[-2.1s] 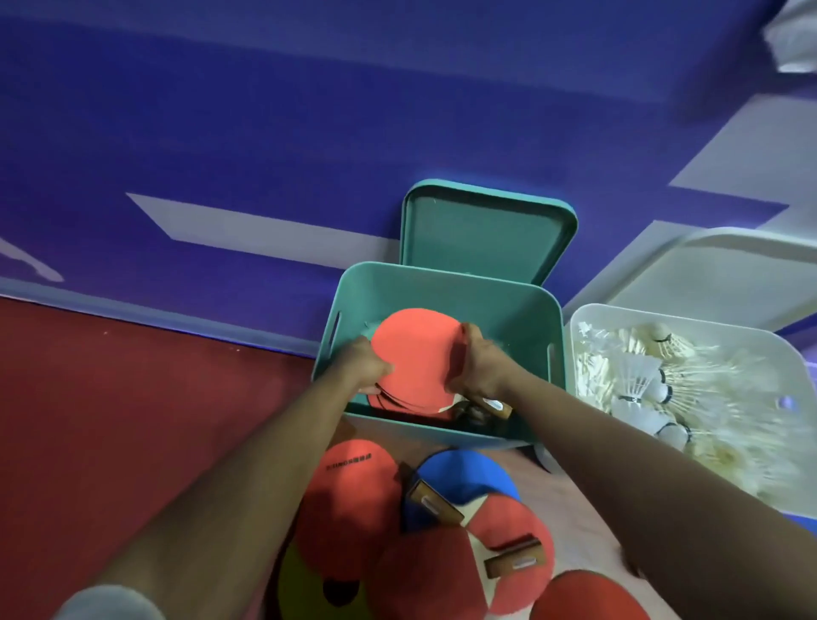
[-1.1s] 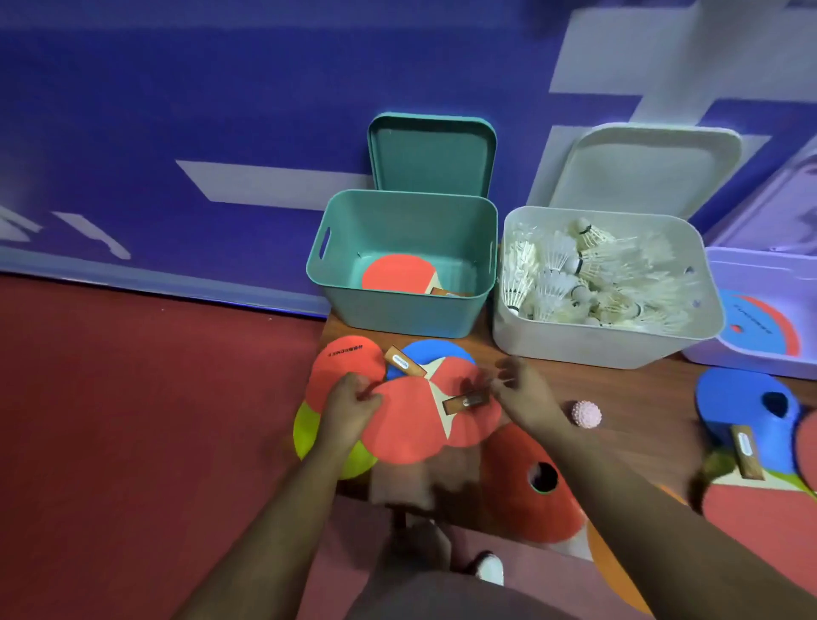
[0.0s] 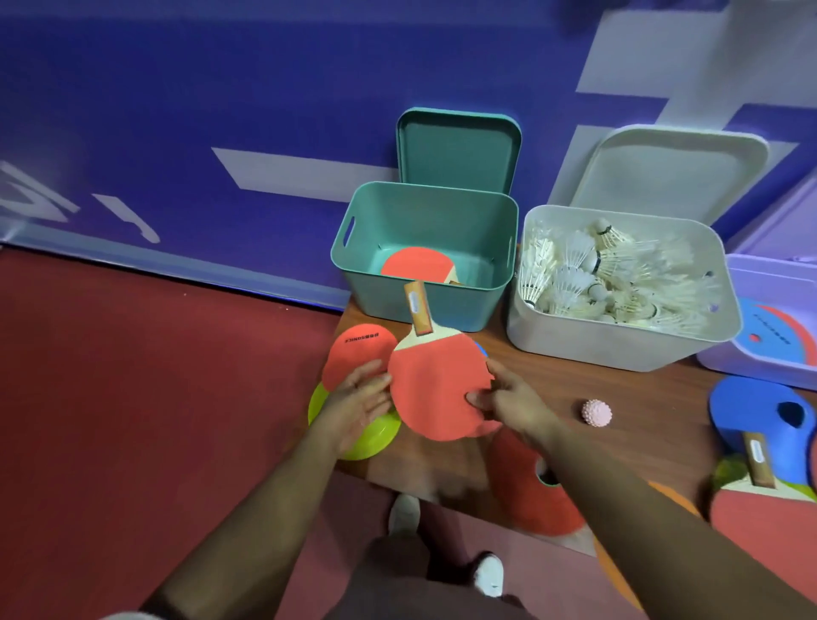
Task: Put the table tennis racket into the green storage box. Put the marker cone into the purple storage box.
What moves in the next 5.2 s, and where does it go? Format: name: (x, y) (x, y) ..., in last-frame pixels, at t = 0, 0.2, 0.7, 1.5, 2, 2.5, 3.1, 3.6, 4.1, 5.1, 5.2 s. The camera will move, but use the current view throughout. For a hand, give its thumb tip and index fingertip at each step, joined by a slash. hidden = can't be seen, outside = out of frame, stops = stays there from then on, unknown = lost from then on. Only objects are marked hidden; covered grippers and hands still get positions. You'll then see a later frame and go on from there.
red table tennis racket: (438, 381) (426, 384) (388, 400) (383, 384) (411, 363) (383, 242) (393, 213) (414, 270) stops
red table tennis racket: (489, 422) (489, 422) (468, 389) (444, 373) (449, 345) (399, 242) (395, 208) (415, 266) stops
left hand: (391, 381)/(387, 365) (390, 385)/(397, 373) (364, 411)/(358, 399) (369, 389)/(361, 383) (397, 364)/(396, 361) (359, 237)/(350, 222) (387, 175)/(388, 166) (391, 253)/(395, 247) (387, 235)/(391, 231) (342, 417)/(330, 416) (340, 419)/(327, 416)
right hand: (469, 401)/(458, 367) (457, 394)/(446, 371) (468, 396)/(499, 406) (474, 389)/(478, 378) (483, 352)/(487, 329) (435, 260)/(460, 243) (420, 186)/(434, 172) (432, 250)/(446, 249) (443, 242)/(447, 241) (382, 416)/(389, 407) (384, 407)/(390, 403)

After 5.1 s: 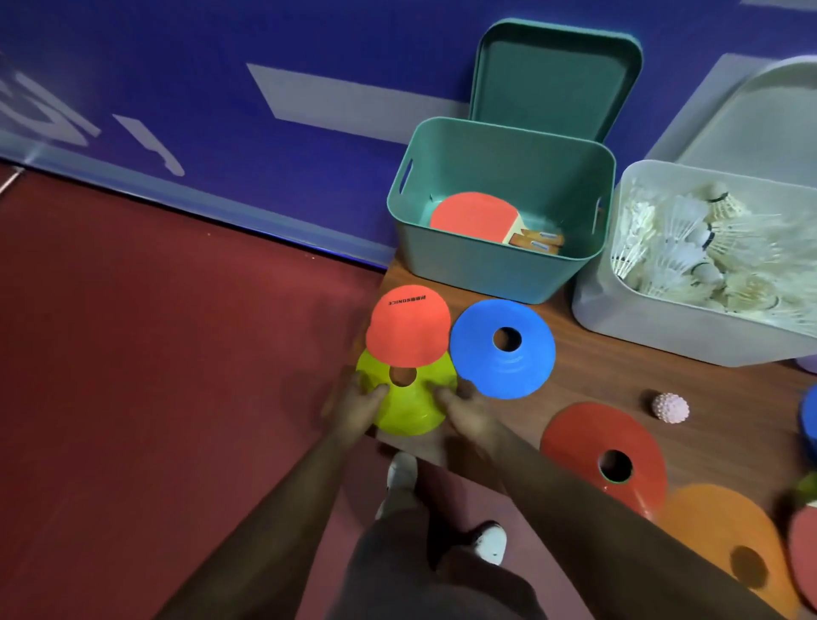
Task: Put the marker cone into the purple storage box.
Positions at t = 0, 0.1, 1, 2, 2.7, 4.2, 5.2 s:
lime green marker cone: (406, 387) (404, 387) (480, 396) (511, 342) (511, 342) (521, 353) outside
blue marker cone: (503, 348) (503, 348) (503, 348) (503, 348) (503, 348) (509, 335) outside
flat red marker discs: (410, 325) (410, 325) (410, 325) (408, 329) (419, 332) (650, 427) outside
left hand: (386, 386)/(369, 381) (384, 388)/(367, 381) (435, 397)/(436, 394) (392, 325)/(373, 326) (398, 330)/(399, 310) (531, 398)/(519, 351) outside
right hand: (432, 390)/(436, 380) (435, 380)/(439, 375) (547, 406)/(547, 400) (418, 320)/(429, 326) (446, 315)/(454, 325) (679, 446)/(704, 413) outside

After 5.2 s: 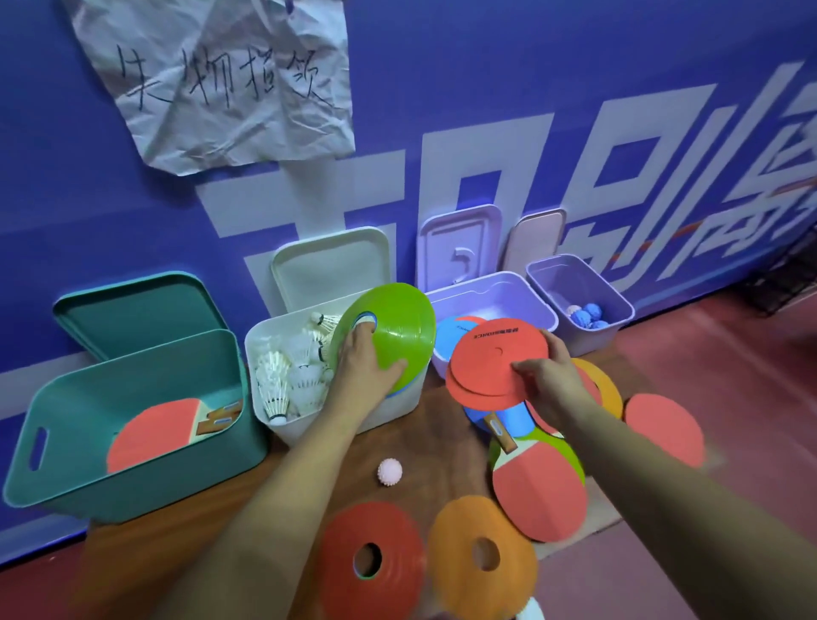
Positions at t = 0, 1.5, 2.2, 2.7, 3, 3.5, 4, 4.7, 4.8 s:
lime green marker cone: (383, 336) (495, 307) (493, 318) stops
blue marker cone: (366, 320) (483, 305) (479, 317) (476, 326) stops
flat red marker discs: (497, 363) (463, 341) stops
orange marker cone: (481, 557) (481, 557) (481, 557) (481, 557) (482, 552) (473, 558) (409, 531) (374, 561) (375, 564)
red marker cone: (369, 561) (369, 561) (369, 561) (369, 561) (369, 561) (369, 561) (352, 586) (379, 553) (388, 561)
left hand: (402, 361)/(371, 325) (500, 312)/(478, 318) (490, 330)/(467, 326) (483, 459)/(480, 457) (482, 554)/(462, 546) (448, 585)/(463, 603) outside (360, 552)/(352, 585) (363, 558)/(353, 581)
right hand: (516, 368)/(527, 332) (518, 293)/(516, 288) (532, 297)/(530, 290) (563, 422)/(558, 417) (536, 529)/(522, 516) (511, 567)/(486, 558) (441, 552)/(431, 538) (395, 537)/(402, 548) (402, 537)/(406, 547)

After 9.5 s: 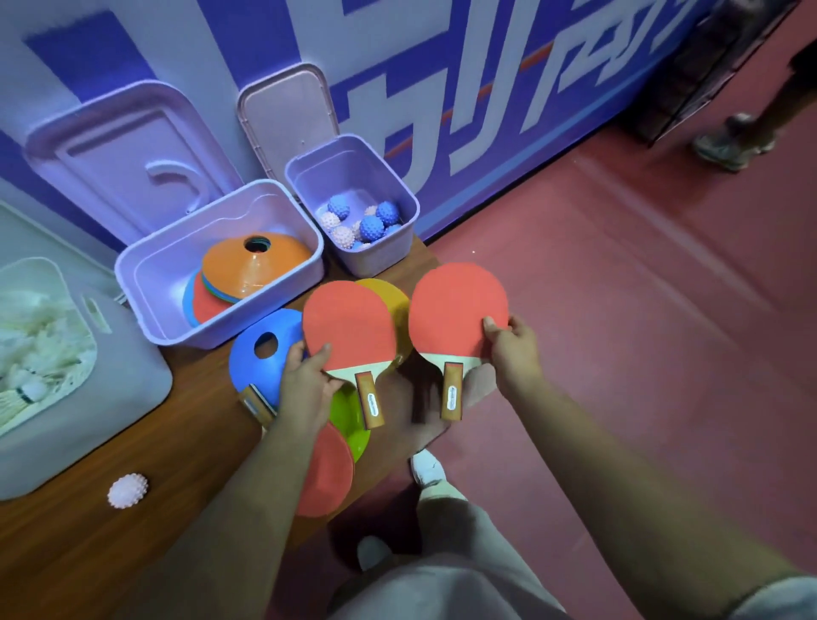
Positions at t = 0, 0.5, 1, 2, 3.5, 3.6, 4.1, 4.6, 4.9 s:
red table tennis racket: (350, 329) (261, 368) (104, 435) outside outside stops
red table tennis racket: (457, 314) (338, 339) (162, 391) outside outside stops
pink spiky ball: (128, 491) (128, 491) (128, 491) (128, 491) (128, 491) (128, 491) (120, 494) (159, 480) (176, 457)
left hand: (333, 345)/(327, 334) (230, 406)/(235, 403) (22, 483)/(41, 473) outside outside outside (87, 536)/(81, 516) (141, 501)/(138, 477) (164, 465)/(163, 452)
right hand: (485, 322)/(485, 315) (352, 352)/(352, 344) (139, 389)/(138, 378) outside outside outside (187, 475)/(202, 434) (239, 400)/(256, 367) (235, 401)/(261, 374)

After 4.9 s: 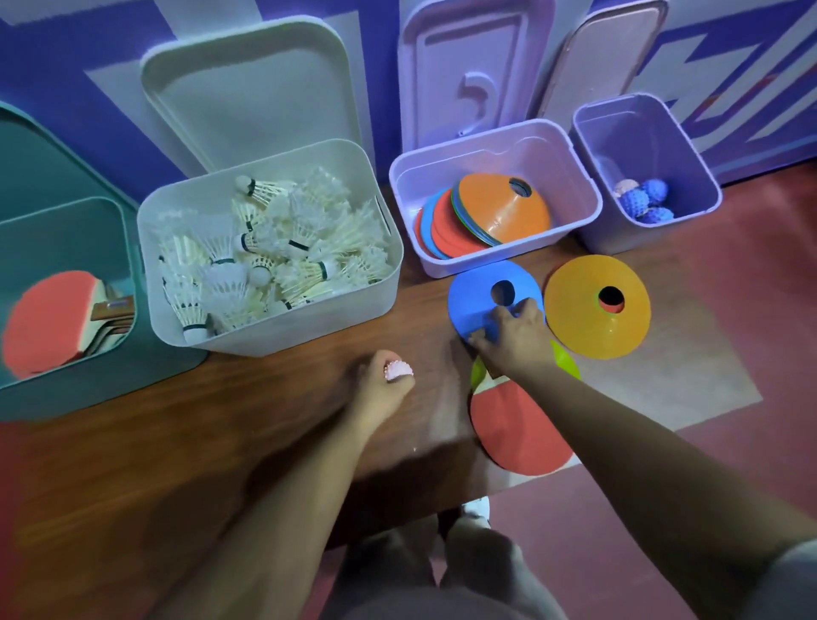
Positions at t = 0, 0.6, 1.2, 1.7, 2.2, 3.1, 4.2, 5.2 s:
red table tennis racket: (520, 422) (508, 402) (495, 302) (572, 223) (725, 143) (603, 185) outside outside
pink spiky ball: (397, 372) (427, 382) (419, 339) (509, 228) (665, 152) (721, 120) hidden hidden
left hand: (410, 378)/(405, 365) (449, 365)/(447, 366) (447, 305)/(447, 315) (533, 191)/(528, 203) (665, 170)/(648, 144) (572, 214)/(557, 188) outside (97, 358)/(96, 359)
right hand: (473, 339)/(495, 321) (511, 318)/(525, 317) (593, 267)/(609, 273) (622, 229)/(653, 243) (767, 167)/(749, 195) (645, 212)/(642, 239) (103, 327)/(98, 311) (228, 314)/(235, 277)

